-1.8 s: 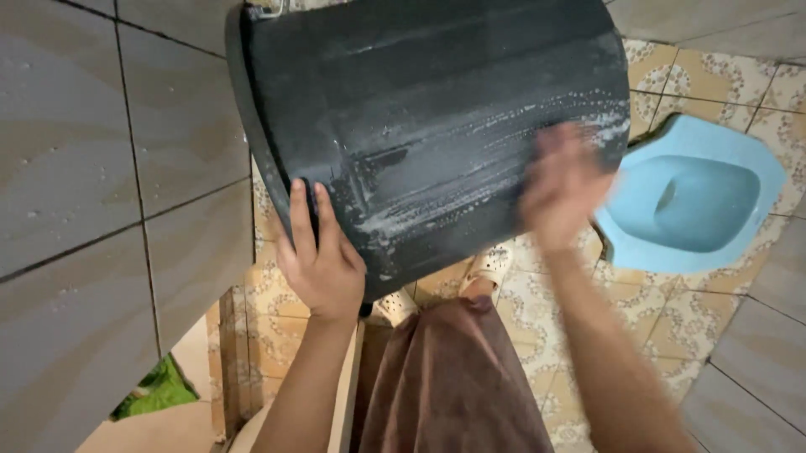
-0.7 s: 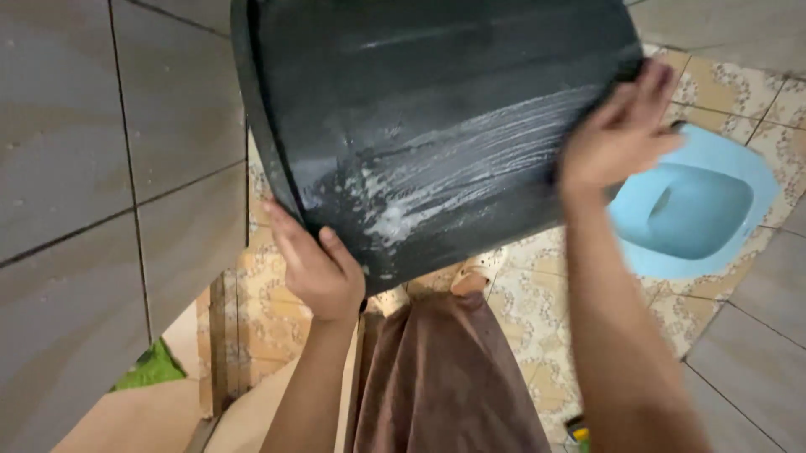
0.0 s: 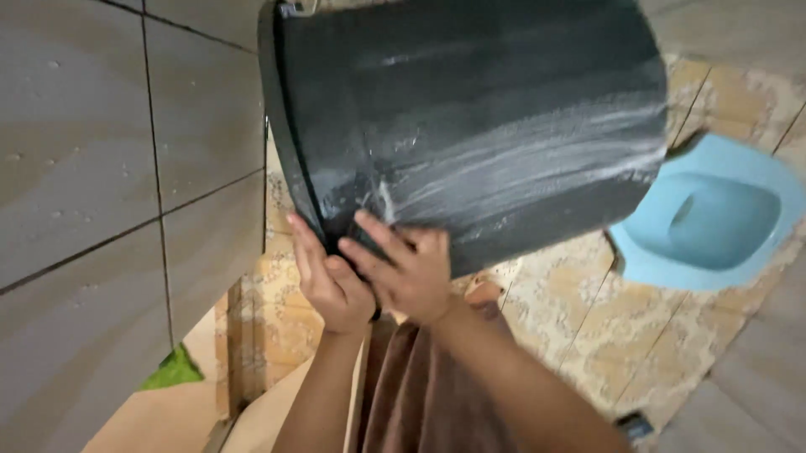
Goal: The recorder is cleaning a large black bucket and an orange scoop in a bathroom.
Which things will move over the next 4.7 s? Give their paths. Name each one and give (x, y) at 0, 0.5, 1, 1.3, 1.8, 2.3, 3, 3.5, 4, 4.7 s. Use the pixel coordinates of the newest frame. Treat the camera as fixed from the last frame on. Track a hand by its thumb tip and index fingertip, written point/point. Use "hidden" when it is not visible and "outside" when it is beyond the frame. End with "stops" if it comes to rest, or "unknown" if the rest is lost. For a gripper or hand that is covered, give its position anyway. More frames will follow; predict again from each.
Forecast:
large black bucket: (463, 126) (471, 128) (457, 143) (463, 133) (485, 138) (490, 133) (462, 82) (478, 89) (460, 83) (472, 89)
black scrub brush: (369, 242) (337, 168) (349, 229) (353, 206) (368, 175) (413, 155) (392, 195) (412, 191) (448, 154) (538, 57)
left hand: (334, 254)/(293, 217) (318, 254)/(303, 220) (315, 254)/(302, 214) (322, 235)/(309, 193) (334, 229)/(312, 191) (344, 211)/(351, 199) (330, 178)/(323, 170) (342, 176)/(328, 163) (332, 176)/(317, 168) (335, 180)/(317, 173)
right hand: (378, 243)/(365, 224) (348, 167)/(341, 130) (343, 232)/(342, 191) (346, 224)/(343, 189) (396, 173)/(403, 134) (434, 157)/(436, 124) (409, 206)/(401, 175) (455, 170)/(457, 142) (490, 151)/(492, 114) (526, 76)/(527, 36)

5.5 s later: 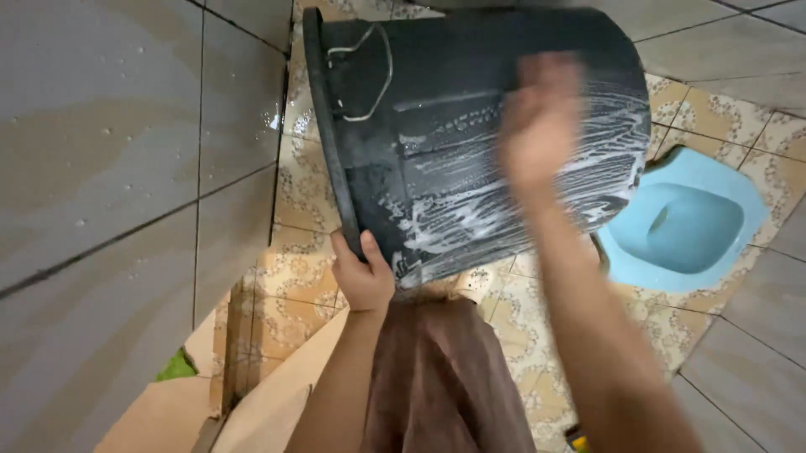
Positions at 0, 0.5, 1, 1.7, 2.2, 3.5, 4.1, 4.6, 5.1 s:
large black bucket: (476, 138) (465, 134) (460, 166) (462, 176) (471, 197) (463, 171) (470, 157) (489, 155) (466, 173)
black scrub brush: (529, 88) (509, 107) (373, 214) (383, 288) (403, 170) (401, 247) (426, 119) (442, 111) (399, 172)
left hand: (368, 232)/(356, 228) (358, 237)/(347, 225) (340, 235)/(352, 203) (338, 236)/(356, 202) (338, 216)/(354, 173) (344, 209)/(333, 169) (341, 207)/(329, 167) (355, 246)/(345, 211) (331, 145)/(310, 113)
right hand: (524, 100)/(532, 72) (504, 122)/(517, 89) (373, 231)/(377, 195) (368, 298)/(375, 265) (390, 205)/(405, 169) (395, 249)/(404, 221) (420, 135)/(427, 97) (420, 122)/(419, 99) (394, 190)/(386, 158)

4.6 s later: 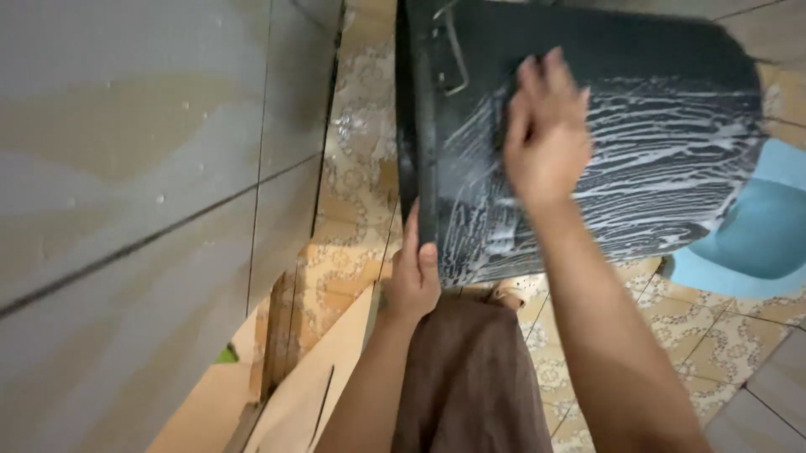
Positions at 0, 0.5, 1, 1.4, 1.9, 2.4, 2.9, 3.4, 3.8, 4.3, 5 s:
large black bucket: (573, 141) (555, 160) (545, 146) (549, 149) (553, 162) (553, 169) (557, 177) (539, 171) (524, 167) (548, 147) (554, 132)
black scrub brush: (529, 94) (482, 162) (444, 158) (438, 135) (578, 141) (605, 163) (627, 154) (553, 154) (457, 167) (463, 130) (448, 86)
left hand: (427, 244)/(412, 207) (408, 137)/(383, 105) (392, 146)/(392, 118) (396, 151)/(397, 121) (401, 157)/(395, 124) (436, 157)/(393, 113) (490, 185)/(465, 125) (468, 194)/(431, 136) (466, 205)/(415, 148) (471, 204)/(444, 150) (407, 214)/(389, 165)
right hand: (504, 108)/(502, 83) (476, 181)/(468, 148) (441, 178)/(435, 141) (445, 163)/(429, 127) (569, 151)/(570, 117) (602, 170)/(601, 143) (627, 165)/(629, 134) (554, 164)/(545, 142) (465, 176)/(458, 147) (472, 142)/(465, 112) (443, 92)/(445, 66)

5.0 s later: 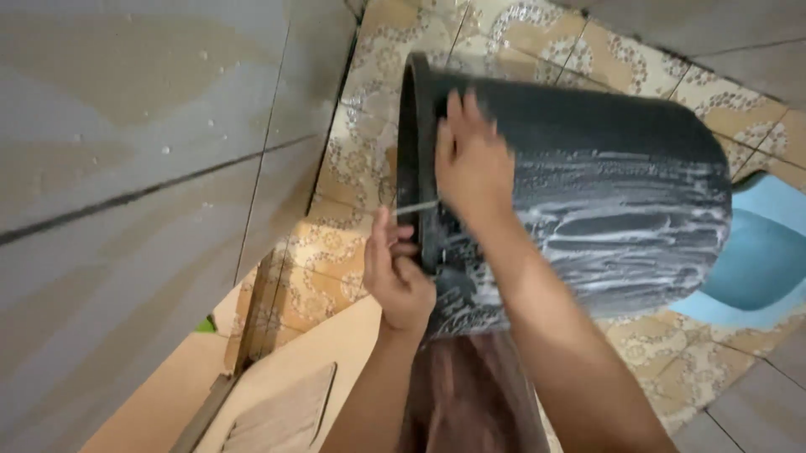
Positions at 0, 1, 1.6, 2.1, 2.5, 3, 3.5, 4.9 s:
large black bucket: (560, 201) (516, 186) (508, 188) (500, 181) (496, 186) (496, 188) (502, 191) (502, 185)
black scrub brush: (456, 126) (489, 105) (412, 203) (401, 213) (395, 127) (388, 158) (398, 176) (431, 101)
left hand: (394, 257)/(382, 206) (470, 273)/(450, 233) (430, 244)/(399, 220) (419, 241)/(391, 216) (418, 240)/(387, 212) (416, 235)/(387, 207) (421, 235)/(393, 206) (430, 248)/(400, 215)
right hand: (450, 133)/(456, 103) (490, 102)/(494, 63) (429, 207)/(409, 200) (430, 226)/(403, 213) (411, 140)/(389, 127) (404, 155)/(380, 143) (420, 175)/(404, 161) (436, 85)/(433, 71)

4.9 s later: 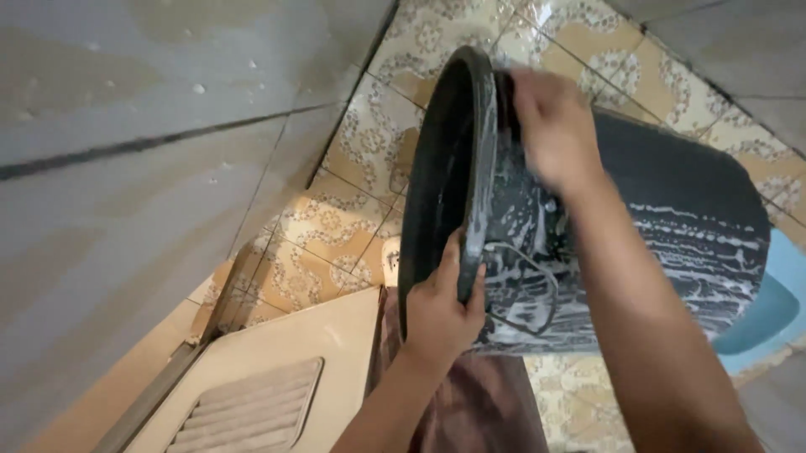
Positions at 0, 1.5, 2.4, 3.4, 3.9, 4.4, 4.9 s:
large black bucket: (579, 216) (605, 232) (614, 239) (600, 219) (597, 215) (623, 222) (636, 229)
black scrub brush: (506, 107) (549, 214) (534, 285) (564, 195) (566, 200) (616, 193) (546, 228)
left hand: (481, 265)/(457, 225) (468, 306)/(448, 250) (437, 283)/(444, 289) (433, 231)/(450, 210) (431, 223)/(448, 206) (457, 250)/(462, 193) (504, 223)/(509, 177)
right hand: (520, 92)/(515, 75) (539, 249)/(539, 216) (532, 306)/(540, 271) (541, 234)/(545, 200) (532, 245)/(535, 212) (582, 225)/(608, 195) (522, 245)/(542, 213)

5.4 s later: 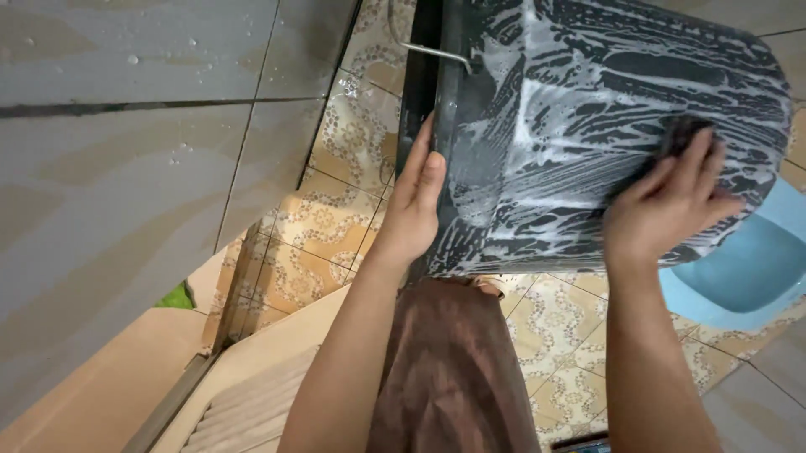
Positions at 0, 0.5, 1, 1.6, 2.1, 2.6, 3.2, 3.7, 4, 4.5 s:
large black bucket: (592, 132) (596, 124) (548, 123) (540, 121) (539, 153) (543, 194) (547, 88) (545, 77) (567, 83) (602, 124)
black scrub brush: (674, 151) (496, 120) (576, 134) (415, 86) (425, 61) (476, 123) (480, 170) (452, 194) outside (681, 158)
left hand: (436, 156)/(438, 114) (439, 162)/(436, 119) (447, 143)/(443, 60) (415, 177)/(428, 196) (425, 228)/(427, 233) (472, 219)/(462, 186) (451, 223)/(452, 179) (457, 219)/(445, 175) (441, 232)/(440, 185) (469, 220)/(458, 183)
right hand: (634, 168)/(662, 136) (489, 145)/(491, 103) (572, 156)/(585, 113) (417, 111)/(398, 73) (419, 92)/(400, 61) (472, 152)/(460, 119) (474, 203)/(469, 173) (406, 218)/(413, 179) (392, 13)/outside (683, 140)/(742, 115)

